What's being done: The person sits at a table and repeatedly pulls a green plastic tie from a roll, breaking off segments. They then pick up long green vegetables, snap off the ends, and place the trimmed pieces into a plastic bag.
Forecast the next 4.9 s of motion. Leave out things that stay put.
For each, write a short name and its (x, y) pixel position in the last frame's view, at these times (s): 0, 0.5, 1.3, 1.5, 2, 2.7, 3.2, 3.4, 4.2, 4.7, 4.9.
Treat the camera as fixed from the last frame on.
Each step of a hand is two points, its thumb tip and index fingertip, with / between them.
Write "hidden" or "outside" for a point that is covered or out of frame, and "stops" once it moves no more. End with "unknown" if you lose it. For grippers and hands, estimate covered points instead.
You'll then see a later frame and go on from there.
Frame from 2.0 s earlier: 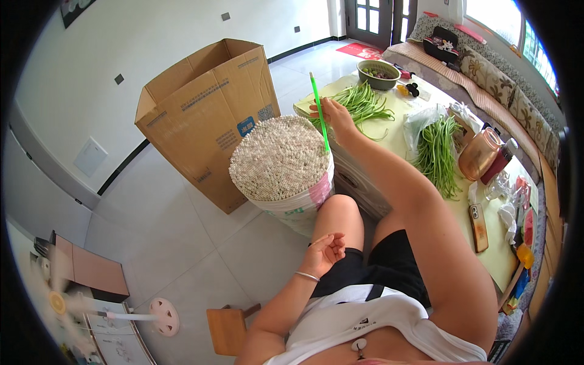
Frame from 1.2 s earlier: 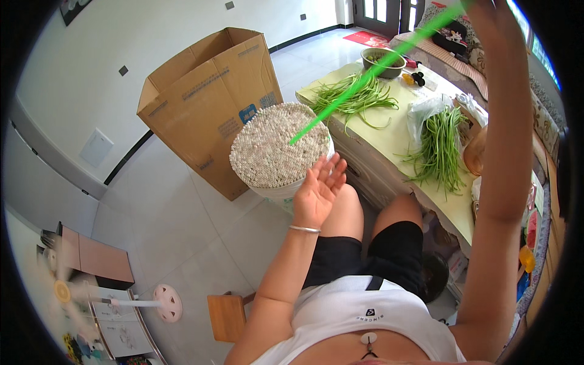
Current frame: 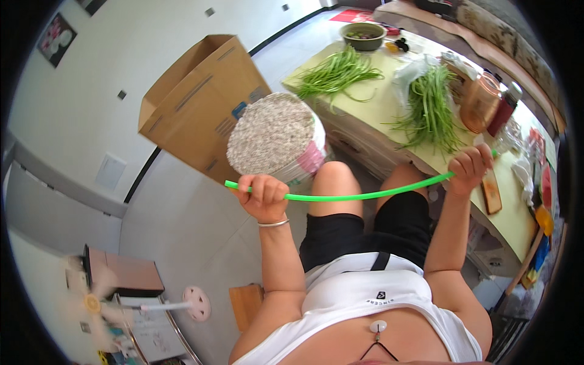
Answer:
green plastic tube: (365, 196) (360, 221) (363, 224) (362, 224) (361, 222) (171, 74) hidden hidden hidden hidden hidden
green plastic tube: hidden hidden hidden hidden hidden hidden (307, 127) (306, 105) (387, 131) (355, 161) (365, 174)
left hand: (230, 187)/(241, 193) (334, 278)/(337, 273) (348, 260)/(347, 257) (350, 257)/(349, 254) (355, 249)/(355, 245) (154, 77)/(142, 77) (318, 163)/(323, 163) (333, 160)/(339, 159) (286, 139)/(295, 126) (223, 167)/(228, 165) (204, 191)/(215, 201)
right hand: (493, 155)/(487, 168) (383, 273)/(380, 265) (367, 260)/(376, 255) (366, 260)/(376, 255) (364, 255)/(373, 248) (315, 126)/(312, 124) (306, 117)/(307, 115) (285, 70)/(286, 69) (505, 126)/(503, 120) (474, 124)/(473, 123) (501, 147)/(498, 160)

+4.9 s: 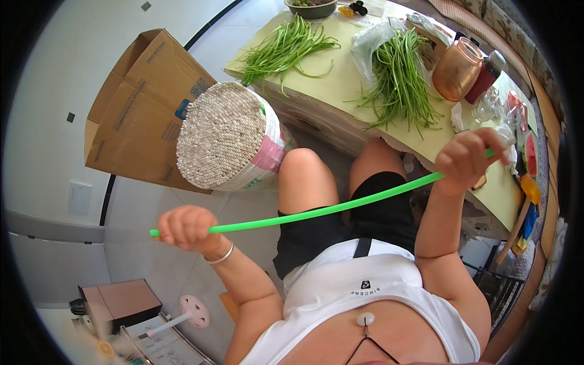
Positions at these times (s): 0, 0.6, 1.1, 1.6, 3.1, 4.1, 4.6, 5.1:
green plastic tube: hidden hidden hidden hidden hidden (342, 106) (313, 158) (314, 179)
left hand: (154, 236)/(169, 243) (315, 265)/(318, 260) (323, 257)/(324, 252) (325, 250)/(327, 240) (262, 172)/(247, 157) (220, 157)/(224, 137) (180, 190)/(186, 189) (307, 260)/(301, 253)
right hand: (504, 147)/(499, 162) (352, 259)/(357, 249) (344, 257)/(351, 248) (344, 249)/(349, 239) (259, 115)/(262, 110) (491, 69)/(485, 58) (465, 100)/(465, 93) (355, 256)/(353, 240)

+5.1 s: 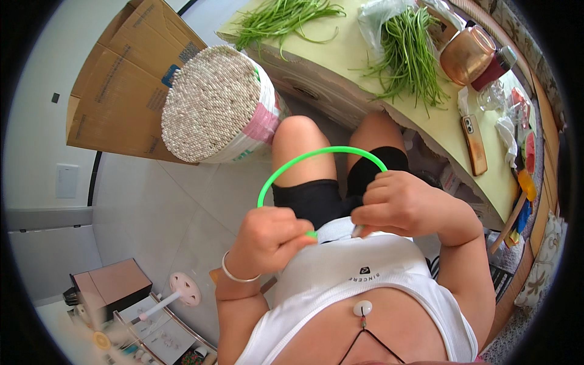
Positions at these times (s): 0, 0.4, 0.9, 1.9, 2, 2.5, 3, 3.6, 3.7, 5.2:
green plastic tube: (321, 151) (322, 150) (325, 163) (316, 168) (315, 180) (321, 198) (76, 38) hidden hidden hidden
green plastic tube: hidden hidden hidden hidden hidden hidden hidden hidden (237, 55) (358, 143)
left hand: (311, 242)/(304, 234) (323, 220)/(315, 214) (326, 214)/(324, 207) (307, 211)/(310, 196) (308, 222)/(312, 205) (316, 233)/(322, 221) (62, 93)/(53, 90) (210, 117)/(207, 108) (248, 122)/(250, 116) (137, 186)/(139, 194)
right hand: (366, 239)/(364, 221) (344, 217)/(349, 209) (343, 217)/(345, 206) (333, 210)/(342, 198) (336, 222)/(343, 209) (337, 233)/(346, 222) (293, 83)/(291, 82) (236, 42)/(240, 42) outside (517, 111)/(524, 92)

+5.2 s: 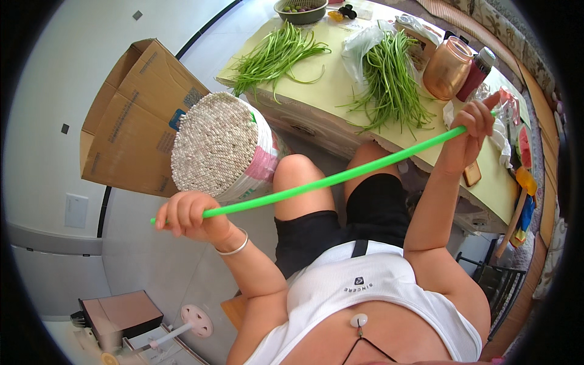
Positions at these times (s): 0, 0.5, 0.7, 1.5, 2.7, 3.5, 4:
green plastic tube: (328, 181) (337, 198) (325, 206) (328, 202) (320, 201) (305, 211) (84, 110)
left hand: (157, 219)/(158, 225) (238, 311)/(251, 307) (304, 272)/(304, 264) (323, 250)/(320, 248) (323, 246)/(323, 239) (308, 230)/(306, 220) (73, 121)/(60, 119)
right hand: (495, 117)/(498, 96) (474, 244)/(455, 254) (369, 255)/(360, 241) (348, 250)/(353, 241) (335, 249)/(342, 240) (321, 221)/(322, 209) (267, 121)/(266, 118)

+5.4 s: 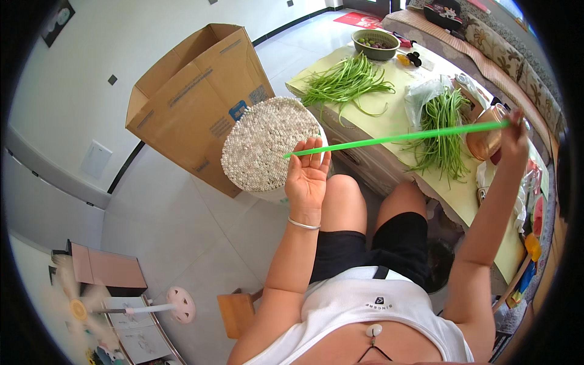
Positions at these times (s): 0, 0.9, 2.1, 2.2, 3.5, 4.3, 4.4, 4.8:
green plastic tube: (397, 138) (375, 205) (357, 221) (356, 220) hidden hidden hidden hidden
left hand: (289, 156)/(300, 144) (339, 275)/(339, 270) (345, 244)/(347, 236) (345, 244)/(348, 237) (291, 194)/(276, 172) (295, 148)/(317, 139) (289, 149)/(308, 139) (275, 159)/(288, 155)
right hand: (517, 118)/(512, 110) (446, 249)/(438, 241) (362, 247)/(370, 239) (362, 248)/(370, 240) (315, 137)/(314, 136) unknown

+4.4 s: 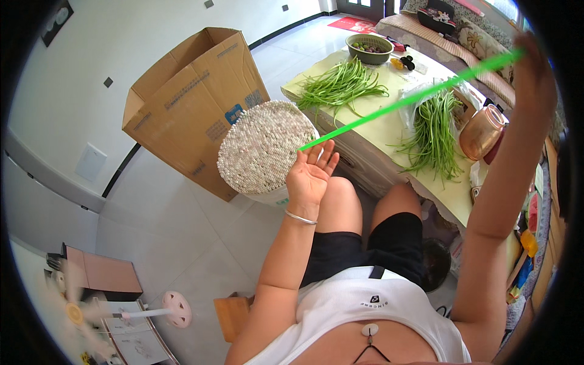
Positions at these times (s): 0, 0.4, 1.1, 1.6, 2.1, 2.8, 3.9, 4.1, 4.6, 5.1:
green plastic tube: hidden (390, 160) (363, 218) (356, 221) (354, 220) (133, 31) hidden hidden hidden hidden
green plastic tube: hidden hidden hidden hidden hidden hidden hidden (404, 150) (380, 170) (374, 201)
left hand: (293, 148)/(311, 140) (279, 159)/(292, 154) (352, 253)/(350, 248) (348, 253)/(347, 249) (345, 245)/(347, 237) (127, 59)/(105, 54) (302, 146)/(317, 137) (312, 157)/(318, 140) (287, 165)/(299, 146) (338, 271)/(338, 268)

